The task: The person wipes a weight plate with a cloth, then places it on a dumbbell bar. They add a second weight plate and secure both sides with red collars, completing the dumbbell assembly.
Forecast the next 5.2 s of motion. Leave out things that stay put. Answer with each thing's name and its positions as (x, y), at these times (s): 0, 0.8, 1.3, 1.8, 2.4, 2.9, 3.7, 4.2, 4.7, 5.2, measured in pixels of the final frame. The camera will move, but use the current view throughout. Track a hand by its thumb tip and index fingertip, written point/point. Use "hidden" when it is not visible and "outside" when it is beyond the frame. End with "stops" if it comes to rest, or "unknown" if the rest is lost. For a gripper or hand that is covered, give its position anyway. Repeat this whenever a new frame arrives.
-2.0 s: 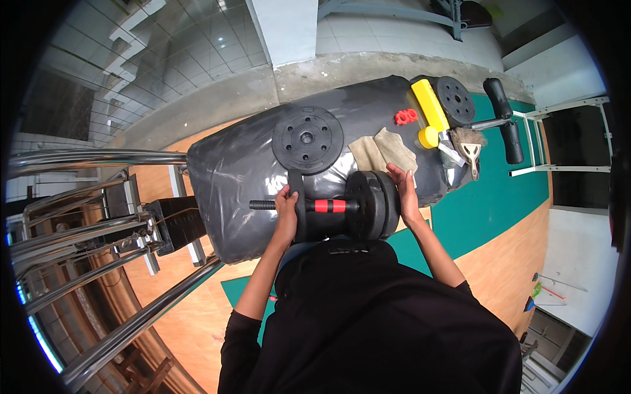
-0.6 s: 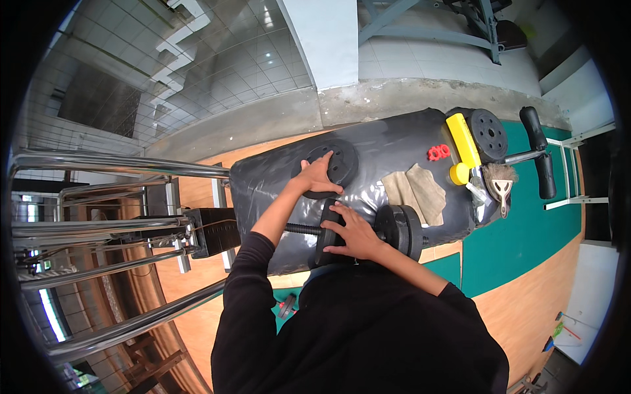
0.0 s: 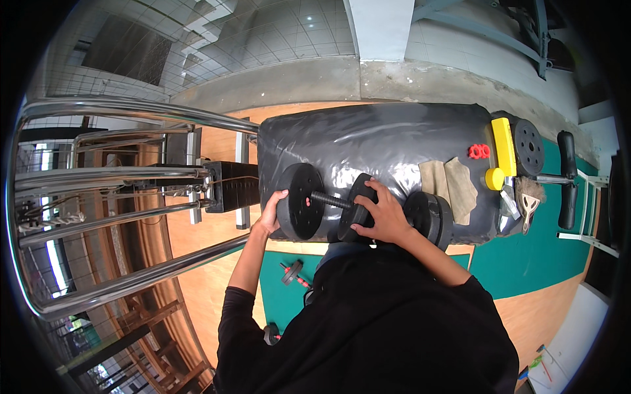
dumbbell bar with red grip: (383, 213) (386, 218) (375, 211) (371, 216) (365, 208) (373, 182) (356, 177) (363, 175) (361, 168) (359, 165)
black weight plate: (355, 207) (355, 211) (336, 209) (336, 211) (325, 209) (336, 180) (323, 178) (329, 176) (326, 167) (327, 183)
large black weight plate: (301, 201) (315, 204) (314, 205) (319, 208) (308, 208) (321, 180) (301, 177) (312, 171) (311, 166) (308, 183)
small black weight plate: (441, 222) (441, 226) (430, 218) (424, 225) (425, 212) (423, 185) (402, 179) (416, 177) (411, 170) (405, 166)
left hand: (284, 187)/(302, 192) (318, 200)/(312, 189) (315, 196)/(310, 187) (305, 217)/(312, 191) (305, 204)/(302, 201) (309, 178)/(310, 175) (292, 173)/(293, 167) (339, 177)/(303, 154) (332, 165)/(294, 163) (349, 184)/(308, 192)
right hand: (354, 225)/(357, 200) (459, 217)/(462, 199) (427, 227)/(433, 223) (423, 229)/(429, 225) (425, 216)/(431, 210) (418, 183)/(424, 181) (413, 184)/(414, 178) (417, 177)/(420, 177) (414, 171)/(420, 163) (412, 168)/(415, 157)

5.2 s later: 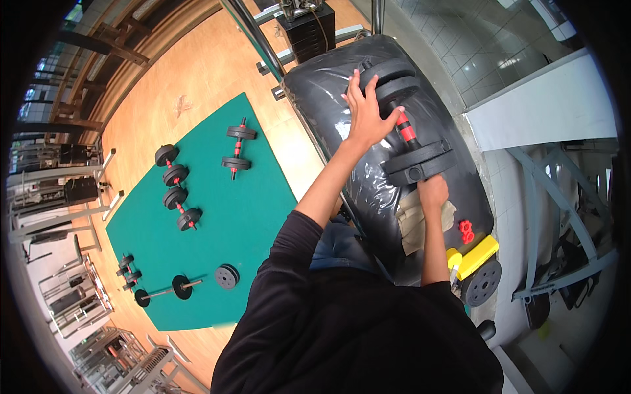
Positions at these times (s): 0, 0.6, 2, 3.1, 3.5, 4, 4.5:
black weight plate: (396, 92) (388, 97) (396, 96) (389, 96) (387, 93) (384, 94) (383, 89)
large black weight plate: (388, 75) (374, 74) (388, 81) (382, 80) (378, 74) (375, 72) (376, 67)
small black weight plate: (421, 170) (426, 176) (422, 180) (431, 166) (427, 159) (428, 158) (421, 162)
left hand: (402, 112)/(378, 78) (407, 151)/(397, 135) (378, 113)/(373, 74) (369, 114)/(365, 75) (368, 108)/(362, 75) (368, 82)/(358, 59) (385, 151)/(390, 142)
right hand: (423, 178)/(431, 177) (420, 182)/(427, 182) (421, 178)/(427, 180) (399, 149)/(443, 155) (396, 145)/(437, 144) (392, 147)/(441, 157) (387, 197)/(415, 209)

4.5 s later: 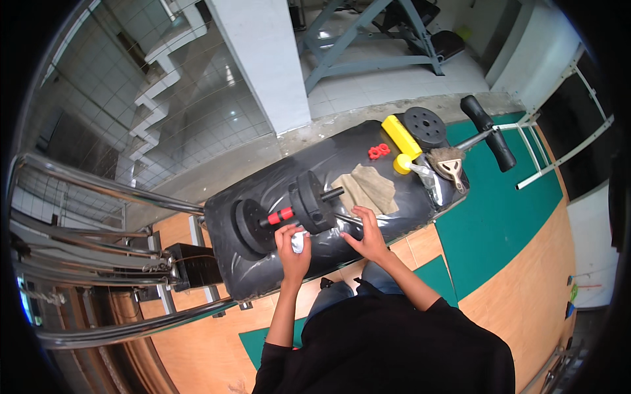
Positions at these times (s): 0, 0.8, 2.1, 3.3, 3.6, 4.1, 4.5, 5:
large black weight plate: (424, 127) (424, 127) (442, 114) (369, 243) (376, 243) (374, 221) (370, 225) (366, 221)
left hand: (305, 235)/(298, 230) (391, 145)/(386, 142) (438, 108)/(416, 108) (353, 236)/(343, 233) (351, 257)/(341, 252) (303, 225)/(296, 225) (295, 215)/(285, 210) (300, 219)/(291, 211)
right hand: (345, 234)/(355, 210) (440, 150)/(448, 145) (456, 107)/(458, 110) (391, 254)/(386, 233) (384, 249)/(384, 227) (385, 223)/(380, 214) (388, 215)/(385, 213) (345, 200)/(334, 183)

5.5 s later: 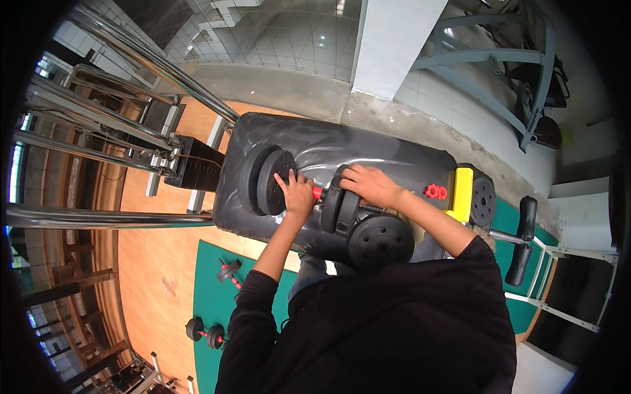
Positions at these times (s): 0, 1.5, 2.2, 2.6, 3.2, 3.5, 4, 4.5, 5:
dumbbell bar with red grip: (313, 193) (302, 194) (301, 188) (305, 193) (305, 193) (307, 193) (303, 189) (304, 197) (300, 194)
large black weight plate: (253, 178) (246, 175) (246, 171) (251, 173) (250, 176) (248, 178) (243, 177) (242, 180) (240, 172)
small black weight plate: (349, 207) (349, 211) (351, 205) (350, 215) (363, 210) (362, 206) (381, 197) (414, 171) (505, 164)
left hand: (310, 194)/(307, 185) (298, 195)/(298, 191) (295, 191)/(297, 187) (301, 196)/(300, 190) (302, 198)/(301, 190) (303, 198)/(302, 190) (301, 195)/(299, 187) (303, 201)/(302, 193) (298, 199)/(299, 190)
right hand: (363, 203)/(345, 185) (359, 198)/(339, 184) (358, 200)/(348, 171) (362, 199)/(348, 194) (366, 210)/(359, 208) (370, 206)/(363, 205) (379, 200)/(378, 200) (443, 176)/(439, 158) (511, 180)/(519, 168)

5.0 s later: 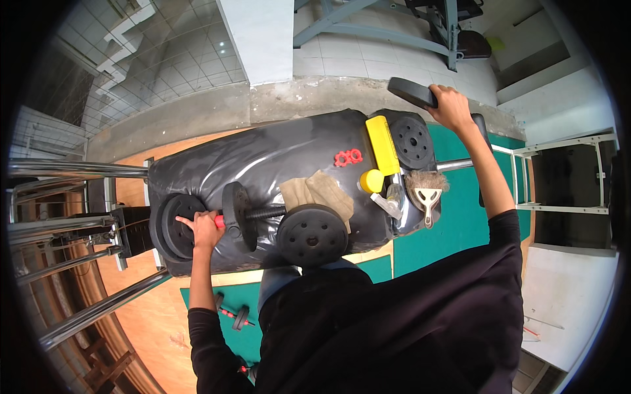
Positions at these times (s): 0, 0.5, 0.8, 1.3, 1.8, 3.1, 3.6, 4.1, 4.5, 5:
dumbbell bar with red grip: (217, 223) (208, 229) (209, 229) (218, 223) (222, 220) (229, 227) (231, 234) (226, 240) (215, 246) (208, 245)
black weight plate: (184, 226) (179, 231) (179, 231) (185, 228) (186, 228) (186, 230) (188, 232) (189, 231) (180, 238) (175, 239)
small black weight plate: (413, 94) (421, 141) (417, 141) (416, 142) (416, 142) (416, 142) (416, 142) (416, 142) (415, 142) (425, 135)
large black weight plate: (312, 237) (312, 237) (312, 237) (312, 237) (317, 233) (283, 236) (270, 243) (268, 244) (258, 250) (251, 250)
left hand: (220, 226)/(218, 217) (213, 229)/(213, 224) (209, 231)/(210, 226) (223, 227)/(219, 222) (227, 225)/(223, 217) (231, 234)/(228, 223) (232, 239)/(228, 228) (228, 246)/(224, 233) (215, 246)/(216, 241) (218, 242)/(213, 241)
right hand: (428, 107)/(431, 91) (420, 163)/(423, 146) (409, 167)/(413, 150) (342, 217)/(354, 201) (327, 236)/(347, 232) (280, 238)/(305, 235) (292, 249)/(291, 234) (337, 210)/(340, 200) (399, 174)/(413, 145) (425, 153)/(439, 139)

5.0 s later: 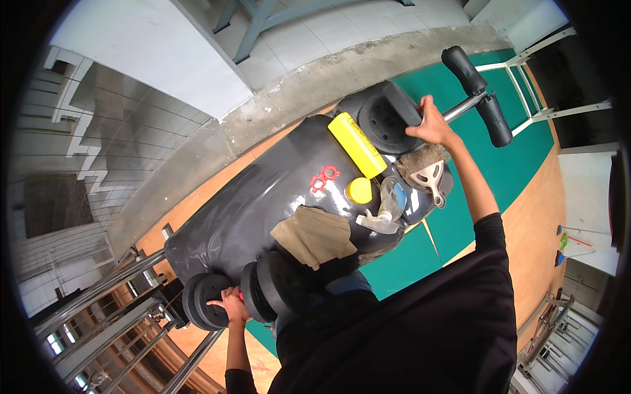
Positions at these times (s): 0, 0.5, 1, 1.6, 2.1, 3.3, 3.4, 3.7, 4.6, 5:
dumbbell bar with red grip: (240, 296) (240, 296) (241, 297) (248, 294) (260, 281) (256, 259) (256, 260) (238, 282) (228, 296) (228, 299)
large black weight plate: (190, 300) (191, 303) (192, 305) (198, 300) (208, 298) (207, 304) (207, 304) (203, 309) stops
small black weight plate: (402, 107) (398, 114) (393, 117) stops
large black weight plate: (280, 283) (280, 285) (277, 290) (284, 283) (294, 277) (283, 245) (283, 245) (257, 262) (254, 273) (255, 276)
red dumbbell collar: (318, 183) (318, 183) (318, 183) (318, 183) (318, 183) (318, 183) (318, 183) (318, 183) (313, 157) (275, 240)
left hand: (247, 291)/(243, 291) (246, 293)/(242, 291) (250, 294)/(243, 293) (247, 293)/(244, 285) (261, 286)/(254, 278) (208, 295)/(208, 287) (203, 301)/(200, 296) (270, 289)/(227, 271) (267, 282)/(226, 263) (265, 283)/(225, 264)
right hand: (410, 129)/(420, 104) (398, 141)/(400, 115) (391, 155)/(390, 130) (375, 185)/(379, 169) (308, 273)/(306, 262) (289, 237)/(293, 233) (291, 238)/(293, 234) (285, 240)/(283, 237) (318, 166)/(312, 157) (275, 238)/(282, 229)

